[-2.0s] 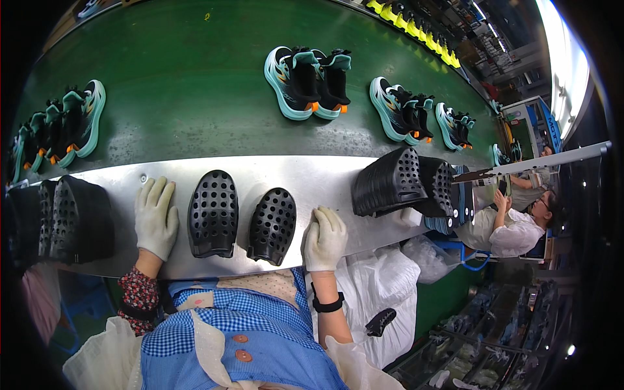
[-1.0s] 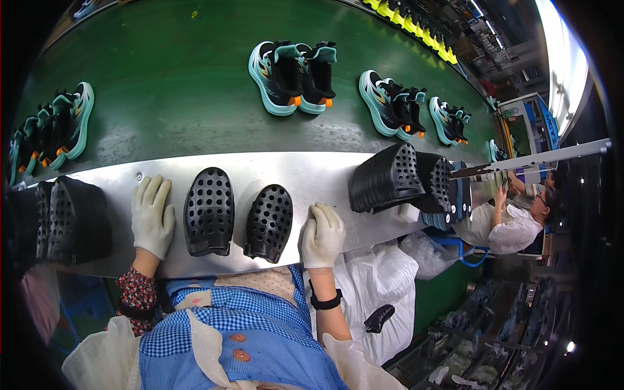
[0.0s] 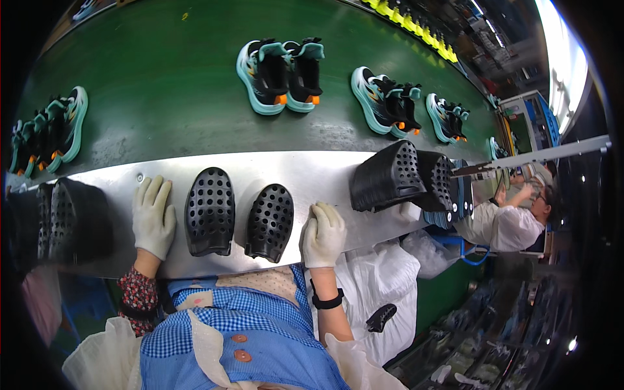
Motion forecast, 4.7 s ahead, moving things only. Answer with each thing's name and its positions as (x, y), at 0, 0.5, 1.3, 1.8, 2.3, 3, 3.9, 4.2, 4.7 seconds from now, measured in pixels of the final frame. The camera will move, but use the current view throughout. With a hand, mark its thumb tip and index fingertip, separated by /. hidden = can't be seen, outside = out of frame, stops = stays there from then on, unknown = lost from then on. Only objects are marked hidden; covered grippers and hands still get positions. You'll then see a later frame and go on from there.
left hand: (166, 208)/(165, 182) (147, 203)/(149, 181) unknown
right hand: (317, 215)/(316, 209) (302, 214)/(302, 207) stops

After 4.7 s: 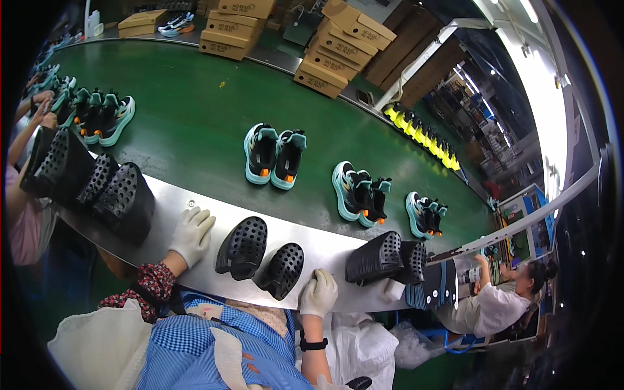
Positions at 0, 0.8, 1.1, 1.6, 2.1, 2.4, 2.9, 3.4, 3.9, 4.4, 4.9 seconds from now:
black and teal sneaker: (260, 153) (260, 153) (260, 153) (260, 153) (238, 140) (258, 162) (268, 167) (260, 172) (231, 155) (231, 155) (244, 166)
black and teal sneaker: (288, 159) (288, 159) (288, 159) (288, 159) (269, 151) (285, 170) (280, 175) (224, 148) stops
black perforated shoe insert: (247, 246) (247, 246) (247, 246) (247, 246) (247, 246) (247, 246) (247, 246) (253, 249) (246, 214) (246, 194) (266, 178)
left hand: (207, 232)/(211, 220) (204, 232)/(209, 219) (204, 233)/(210, 220) (233, 192)/(236, 173) (260, 176)/(260, 162) (278, 199)/(277, 191) (269, 199)/(278, 180) (255, 204)/(256, 192) (240, 163)/(257, 173) (231, 150)/(239, 161) (260, 200)/(255, 196)
right hand: (315, 279)/(316, 272) (314, 278)/(315, 271) (314, 278)/(315, 272) (313, 278)/(314, 271) (313, 278)/(315, 273) (314, 279)/(316, 273) (266, 277)/(272, 258) (262, 277)/(272, 259) (273, 230)/(273, 209) (245, 200)/(259, 198) (270, 170)/(283, 172)

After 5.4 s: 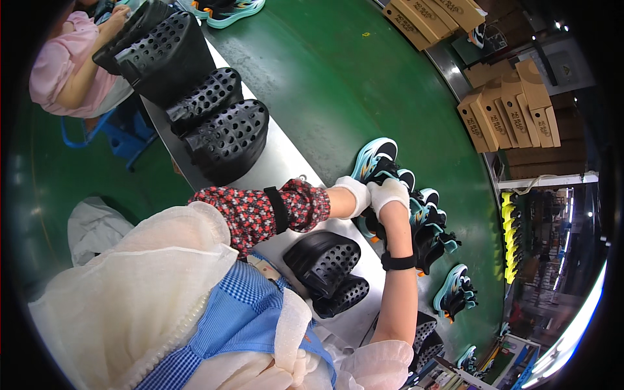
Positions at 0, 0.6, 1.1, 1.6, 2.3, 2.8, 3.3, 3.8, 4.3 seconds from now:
black and teal sneaker: (375, 166) (377, 163) (369, 165) (365, 162) (323, 118) stops
black and teal sneaker: (404, 181) (404, 181) (404, 181) (404, 181) (393, 194) (384, 178) (384, 178) (378, 160) (371, 169)
black perforated shoe insert: (345, 295) (345, 295) (345, 295) (350, 291) (360, 297) (378, 239) (391, 237) (400, 251) (395, 250)
left hand: (359, 211)/(356, 203) (351, 207)/(355, 198) (352, 202)/(348, 187) (334, 174)/(341, 166) (374, 220)/(380, 201) (394, 235)/(403, 225) (390, 222)/(395, 214) (355, 204)/(362, 215) (337, 154)/(336, 152)
right hand: (372, 181)/(382, 191) (370, 173)/(379, 178) (345, 310)/(369, 295) (330, 311)/(350, 306) (349, 319)/(365, 313) (365, 276)/(390, 256) (381, 256)/(389, 255) (389, 269)/(394, 271) (381, 263)/(386, 267)

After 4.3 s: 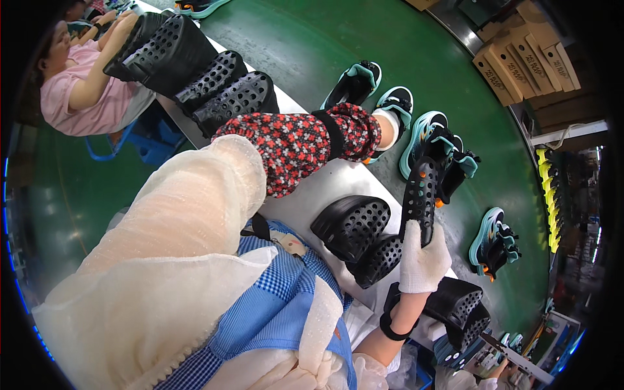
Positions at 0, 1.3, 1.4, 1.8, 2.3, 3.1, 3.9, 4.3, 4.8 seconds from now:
black and teal sneaker: (393, 115) (374, 96) (369, 93) (362, 88) (360, 86) (318, 68) stops
black and teal sneaker: (426, 142) (426, 142) (426, 142) (426, 142) (426, 142) (398, 98) (382, 95) (381, 96) (376, 116)
black perforated shoe insert: (419, 200) (394, 127) (388, 123) hidden hidden hidden hidden hidden hidden
black perforated shoe insert: (359, 228) (359, 228) (359, 228) (359, 228) (359, 228) (359, 228) (359, 228) (350, 218) (354, 235)
left hand: (353, 108)/(353, 107) (377, 157)/(370, 146) (374, 156)/(368, 146) (367, 152)/(366, 141) (361, 146)/(358, 136) (386, 131)/(386, 118) (370, 121)/(374, 116) (368, 118)/(372, 114) (396, 133)/(388, 120)
right hand: (408, 218)/(417, 222) (403, 126)/(413, 140) (391, 115)/(406, 127) (365, 109)/(385, 113) (360, 97)/(374, 100) (287, 210)/(313, 201) (367, 242)/(378, 226) (334, 255)/(353, 235) (342, 267)/(367, 249)

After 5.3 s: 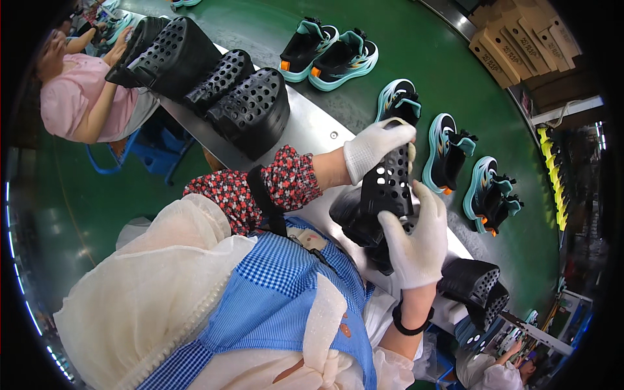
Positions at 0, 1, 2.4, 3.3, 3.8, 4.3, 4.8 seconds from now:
black and teal sneaker: (398, 105) (393, 105) (377, 97) (350, 78) stops
black and teal sneaker: (448, 154) (448, 154) (448, 154) (427, 133) (422, 118) (422, 118) (406, 104)
black perforated shoe insert: (387, 175) (418, 141) hidden hidden hidden hidden hidden
black perforated shoe insert: (397, 237) (397, 237) (397, 237) (412, 244) (423, 194) (443, 210) (455, 244)
left hand: (413, 132)/(417, 142) (399, 149)/(398, 143) (375, 140)/(370, 132) (405, 172)/(413, 155) (418, 197)/(430, 190) (439, 212)/(441, 211) (396, 133)/(399, 129)
right hand: (385, 216)/(412, 186) (432, 150)/(439, 159) (408, 135)/(408, 131) (396, 272)/(413, 265) (399, 243)/(425, 222) (423, 232)/(433, 230) (441, 255)/(446, 251)

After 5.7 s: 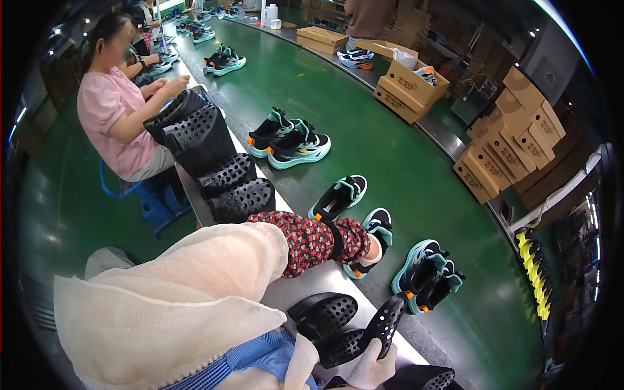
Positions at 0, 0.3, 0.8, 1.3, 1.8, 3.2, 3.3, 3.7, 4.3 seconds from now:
black and teal sneaker: (374, 236) (373, 236) (367, 223) (368, 221) (366, 223) (357, 216) (361, 217) (360, 206) (352, 193)
black perforated shoe insert: (383, 325) (381, 328) (379, 315) (372, 247) hidden hidden hidden hidden hidden
left hand: (348, 265)/(343, 262) (356, 243)/(359, 235) (371, 266)/(363, 256) (367, 267)/(365, 262) (366, 271)/(368, 266) (355, 258)/(350, 252) (358, 255)/(353, 247) (356, 231)/(356, 221) (357, 196)/(352, 188)
right hand: (375, 340)/(379, 341) (373, 343)/(380, 340) (372, 335)/(382, 338) (381, 249)/(390, 260) (373, 236)/(386, 241) (369, 285)/(373, 278) (357, 326)/(365, 316) (352, 343)/(362, 331) (356, 338)/(365, 327)

